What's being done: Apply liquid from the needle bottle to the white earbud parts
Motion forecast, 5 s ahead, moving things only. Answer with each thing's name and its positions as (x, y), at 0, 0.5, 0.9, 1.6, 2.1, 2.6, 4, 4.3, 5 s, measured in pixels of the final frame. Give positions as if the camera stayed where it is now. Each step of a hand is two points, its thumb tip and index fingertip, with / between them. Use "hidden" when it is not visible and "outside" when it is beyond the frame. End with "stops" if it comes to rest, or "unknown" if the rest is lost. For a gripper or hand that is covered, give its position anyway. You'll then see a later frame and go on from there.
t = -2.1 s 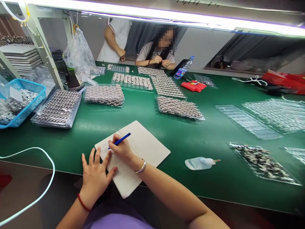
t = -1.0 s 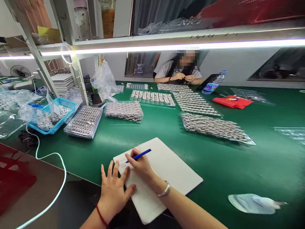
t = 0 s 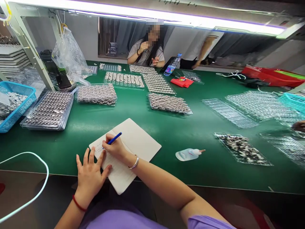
right hand: (104, 142)/(109, 145) (105, 142)/(110, 144) (104, 142)/(109, 145) (104, 141)/(109, 144) (105, 143)/(110, 144) (105, 140)/(110, 142) (100, 147)/(107, 150) (101, 147)/(107, 150) (104, 146)/(111, 149)

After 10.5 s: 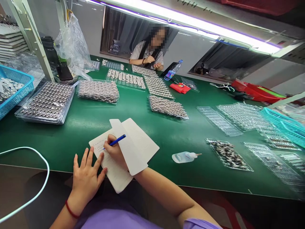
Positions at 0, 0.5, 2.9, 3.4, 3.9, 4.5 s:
right hand: (108, 142)/(113, 145) (108, 141)/(113, 145) (103, 141)/(106, 145) (103, 140)/(106, 143) (103, 140)/(110, 145) (106, 140)/(112, 145)

